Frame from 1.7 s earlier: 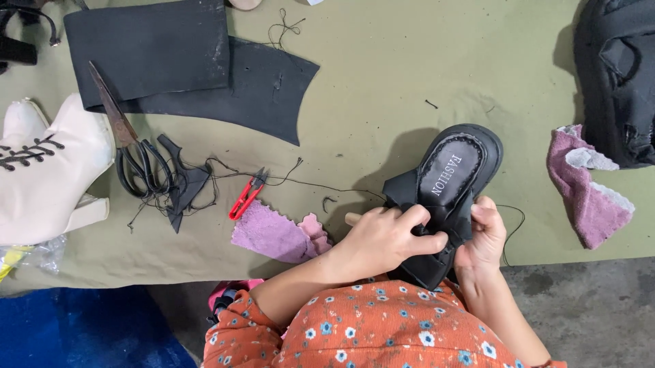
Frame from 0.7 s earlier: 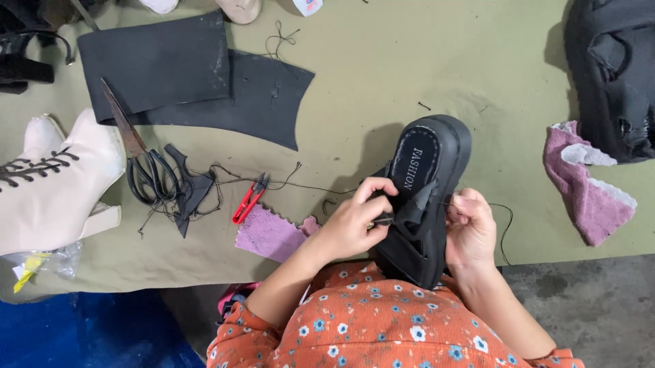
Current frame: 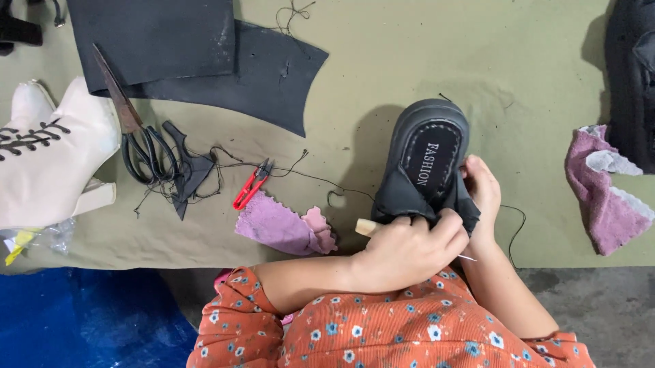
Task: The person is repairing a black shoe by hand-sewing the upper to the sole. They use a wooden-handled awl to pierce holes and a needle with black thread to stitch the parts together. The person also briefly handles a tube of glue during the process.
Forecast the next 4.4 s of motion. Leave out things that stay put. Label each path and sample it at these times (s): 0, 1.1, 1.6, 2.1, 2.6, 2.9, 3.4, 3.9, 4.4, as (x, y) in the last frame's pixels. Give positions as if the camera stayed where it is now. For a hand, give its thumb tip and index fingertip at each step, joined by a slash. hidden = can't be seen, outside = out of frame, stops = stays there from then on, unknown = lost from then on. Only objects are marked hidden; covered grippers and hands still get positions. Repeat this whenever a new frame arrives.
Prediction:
black platform sandal marked FASHION: (428, 179) (415, 186) (419, 186) (410, 183) (418, 179) stops
wooden-handled awl: (372, 229) (391, 215) (405, 208) (348, 176) (336, 139) (359, 146) (383, 156) (410, 168) (409, 184)
long black sewing thread: (517, 212) (490, 210) (514, 205) (513, 187) (562, 156) stops
left hand: (448, 235)/(449, 227) (433, 214)/(421, 153) (421, 207)/(426, 190) (382, 150)/(374, 151) (350, 121)/(327, 71) (375, 156)/(381, 131) (368, 180)/(395, 164) (407, 182)/(420, 146) (404, 197)/(393, 192)
right hand: (470, 160)/(463, 179) (508, 186)/(513, 204) (505, 188)/(504, 201) (619, 214)/(625, 213) unknown

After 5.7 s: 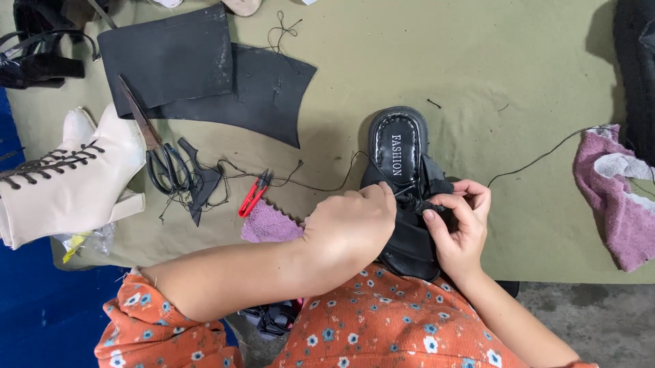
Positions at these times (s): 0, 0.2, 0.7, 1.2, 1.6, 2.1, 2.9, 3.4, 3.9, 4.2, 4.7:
black platform sandal marked FASHION: (405, 191) (405, 191) (405, 191) (405, 191) (405, 193) (402, 188) (401, 179) (400, 169) stops
wooden-handled awl: (395, 194) (395, 194) (395, 195) (395, 195) (396, 194) (394, 192) (390, 189) (390, 184) (390, 181) (396, 178) (397, 177)
left hand: (372, 210)/(377, 195) (374, 212)/(382, 192) (373, 213)/(382, 194) (373, 215)/(382, 195) (366, 209)/(375, 185) (374, 202)/(361, 198) (382, 203)/(367, 201) (385, 196)/(370, 196) (389, 189)/(374, 194) (390, 190)/(377, 191) (389, 189)/(380, 188)
right hand: (426, 209)/(431, 201) (427, 208)/(431, 201) (427, 208)/(431, 200) (427, 208)/(432, 201) (452, 214)/(461, 197) (385, 263)/(387, 210) (418, 225)/(397, 236) (406, 235)/(400, 240) (409, 236)/(405, 244) (408, 236)/(409, 246) (410, 234)/(414, 247)

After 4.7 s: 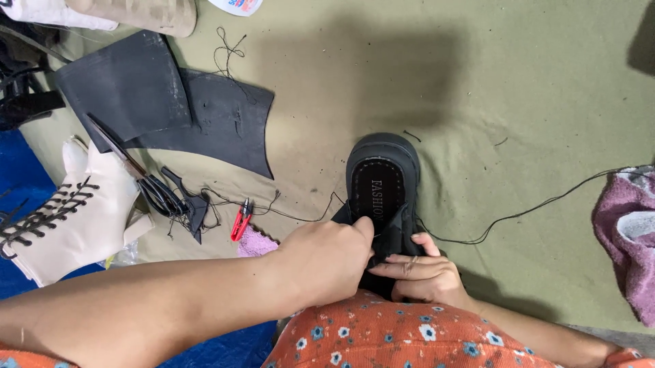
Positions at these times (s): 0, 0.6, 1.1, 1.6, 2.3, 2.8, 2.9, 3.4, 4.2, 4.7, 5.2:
black platform sandal marked FASHION: (385, 215) (385, 213) (386, 215) (395, 251) (372, 273) (369, 273) (367, 274) (378, 269) (375, 264) (379, 267) (386, 267)
wooden-handled awl: (374, 236) (389, 233) (389, 233) (372, 269) (336, 265) (340, 263) (338, 259) (345, 253) (342, 247) (335, 266) (362, 270)
long black sewing thread: (508, 218) (508, 218) (508, 218) (508, 218) (469, 220) (502, 219) (493, 206) (480, 186) (472, 195) (572, 263) (599, 272)
left hand: (362, 253)/(354, 249) (385, 249)/(366, 245) (389, 249)/(369, 244) (362, 279)/(358, 265) (333, 271)/(320, 270) (341, 268)/(325, 268) (337, 268)/(330, 259) (337, 265)/(342, 248) (337, 260)/(339, 243) (334, 284)/(333, 264) (360, 282)/(355, 250)
right hand: (390, 294)/(398, 301) (390, 291)/(408, 303) (397, 284)/(409, 305) (437, 255)/(439, 218) (511, 257)/(493, 247) (457, 229)/(454, 212) (477, 220)/(469, 202) (464, 223)/(475, 216) (435, 244)/(433, 228) (431, 277)/(413, 255) (401, 314)/(425, 256)

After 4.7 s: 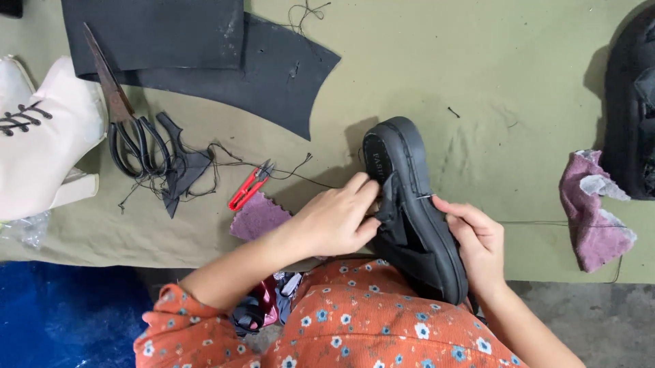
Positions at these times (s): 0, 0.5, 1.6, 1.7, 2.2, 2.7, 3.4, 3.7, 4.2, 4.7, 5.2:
black platform sandal marked FASHION: (412, 209) (422, 205) (421, 222) (421, 222) (423, 223) (417, 229) (409, 228) (408, 225) (409, 228) (400, 229) (407, 217)
wooden-handled awl: (375, 206) (409, 202) (397, 227) (400, 228) (403, 228) (389, 230) (371, 233) (374, 240) (379, 253) (368, 255) (373, 238)
long black sewing thread: (527, 223) (541, 231) (541, 231) (541, 231) (534, 236) (530, 242) (528, 241) (524, 241) (527, 246) (526, 243) (527, 238)
left hand: (375, 221)/(370, 207) (404, 215)/(405, 183) (392, 230)/(406, 193) (395, 213)/(401, 191) (405, 237)/(412, 201) (402, 244)/(405, 221) (393, 240)/(396, 209) (394, 251)/(396, 214) (393, 256)/(397, 229) (368, 266)/(385, 234) (388, 240)/(400, 221)
right hand: (452, 219)/(437, 202) (425, 255)/(450, 199) (430, 257)/(446, 218) (430, 257)/(446, 217) (429, 258)/(444, 218) (427, 266)/(436, 226) (423, 262)/(432, 223) (423, 261)/(432, 223) (423, 261)/(433, 225) (422, 266)/(426, 224) (422, 255)/(429, 209)

